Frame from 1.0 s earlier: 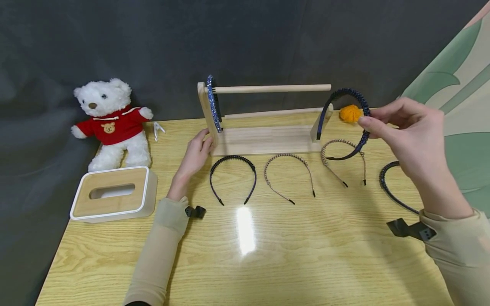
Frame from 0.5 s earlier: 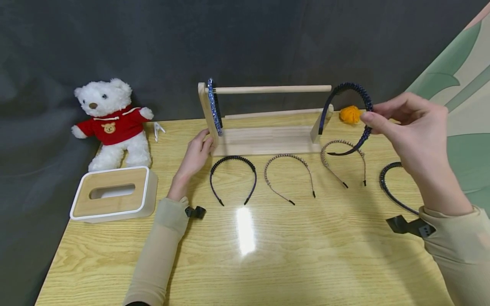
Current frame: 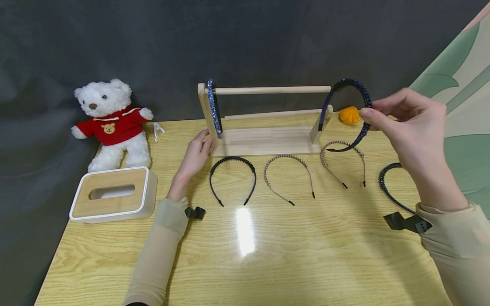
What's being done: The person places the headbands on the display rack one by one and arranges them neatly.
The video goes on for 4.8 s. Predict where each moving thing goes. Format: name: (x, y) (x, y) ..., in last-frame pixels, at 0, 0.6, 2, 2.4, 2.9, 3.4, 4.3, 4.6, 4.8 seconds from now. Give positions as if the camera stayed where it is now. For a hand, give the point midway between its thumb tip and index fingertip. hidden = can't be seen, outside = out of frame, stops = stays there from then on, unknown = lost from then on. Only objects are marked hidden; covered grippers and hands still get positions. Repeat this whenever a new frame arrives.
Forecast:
dark blue beaded headband: (359, 85) (359, 81) (344, 73) (338, 72) (330, 73) (322, 72) (303, 71) (301, 69) (298, 70)
right hand: (372, 112) (372, 107) (356, 98) (350, 97) (342, 97) (333, 96) (314, 93) (310, 92) (307, 92)

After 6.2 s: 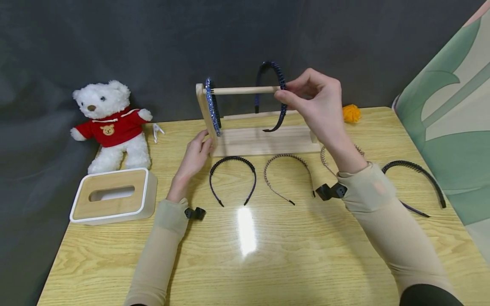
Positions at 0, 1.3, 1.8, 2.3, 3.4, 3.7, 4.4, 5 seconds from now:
dark blue beaded headband: (278, 71) (256, 74) (246, 77) (240, 80) (229, 82) (229, 84) (231, 92) (231, 99)
right hand: (286, 92) (263, 95) (253, 98) (246, 99) (236, 100) (236, 98) (240, 98) (251, 99)

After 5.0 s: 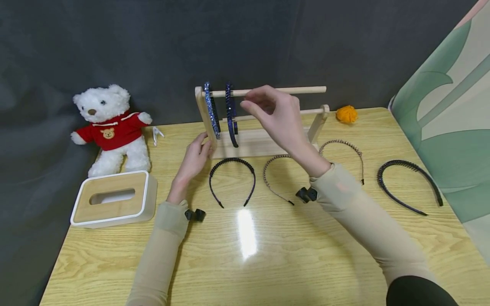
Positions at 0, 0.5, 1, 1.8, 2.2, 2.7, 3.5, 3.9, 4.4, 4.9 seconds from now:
right hand: (249, 101) (271, 115) (293, 124) (344, 132) (367, 138) (393, 148) (406, 157) (409, 160) (407, 161) (405, 163)

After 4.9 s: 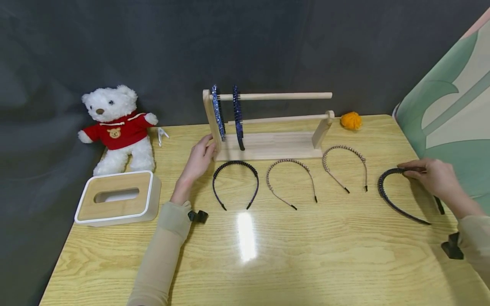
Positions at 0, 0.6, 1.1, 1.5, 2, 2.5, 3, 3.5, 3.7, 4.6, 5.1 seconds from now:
dark blue beaded headband: (395, 171) (398, 172) (404, 169) (407, 167) (416, 160) (420, 150) (425, 143) (420, 142) (420, 141) (426, 135) hidden
right hand: (409, 169) (414, 172) (423, 169) (427, 166) (434, 160) (442, 151) (446, 144) (445, 146) (446, 145) (437, 147) (431, 148)

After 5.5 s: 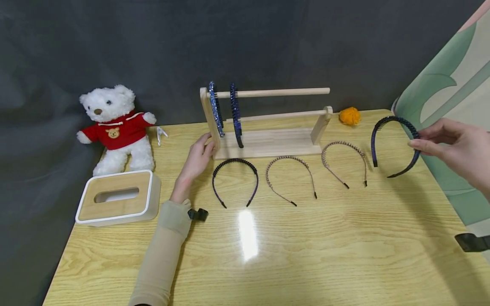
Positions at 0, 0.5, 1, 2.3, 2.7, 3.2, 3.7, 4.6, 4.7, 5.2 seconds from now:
dark blue beaded headband: (402, 121) (397, 119) (395, 116) (393, 109) (393, 106) (391, 100) (390, 96) (381, 85) (379, 83) (368, 77)
right hand: (421, 144) (418, 142) (416, 141) (413, 136) (413, 133) (410, 128) (407, 124) (398, 116) (396, 115) (383, 108)

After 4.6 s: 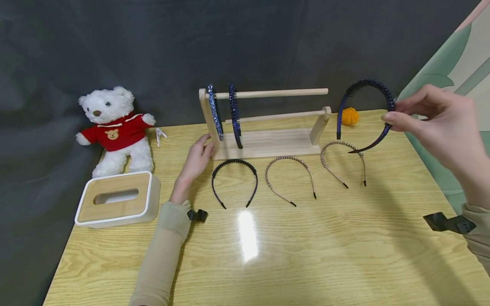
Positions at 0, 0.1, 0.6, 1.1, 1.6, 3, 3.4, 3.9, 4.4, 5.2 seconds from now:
dark blue beaded headband: (379, 85) (377, 83) (366, 78) (356, 73) (343, 68) (308, 67) (296, 67) (282, 70) (269, 80) (254, 92)
right hand: (395, 116) (393, 115) (381, 108) (369, 104) (356, 100) (318, 96) (305, 95) (290, 99) (278, 106) (262, 113)

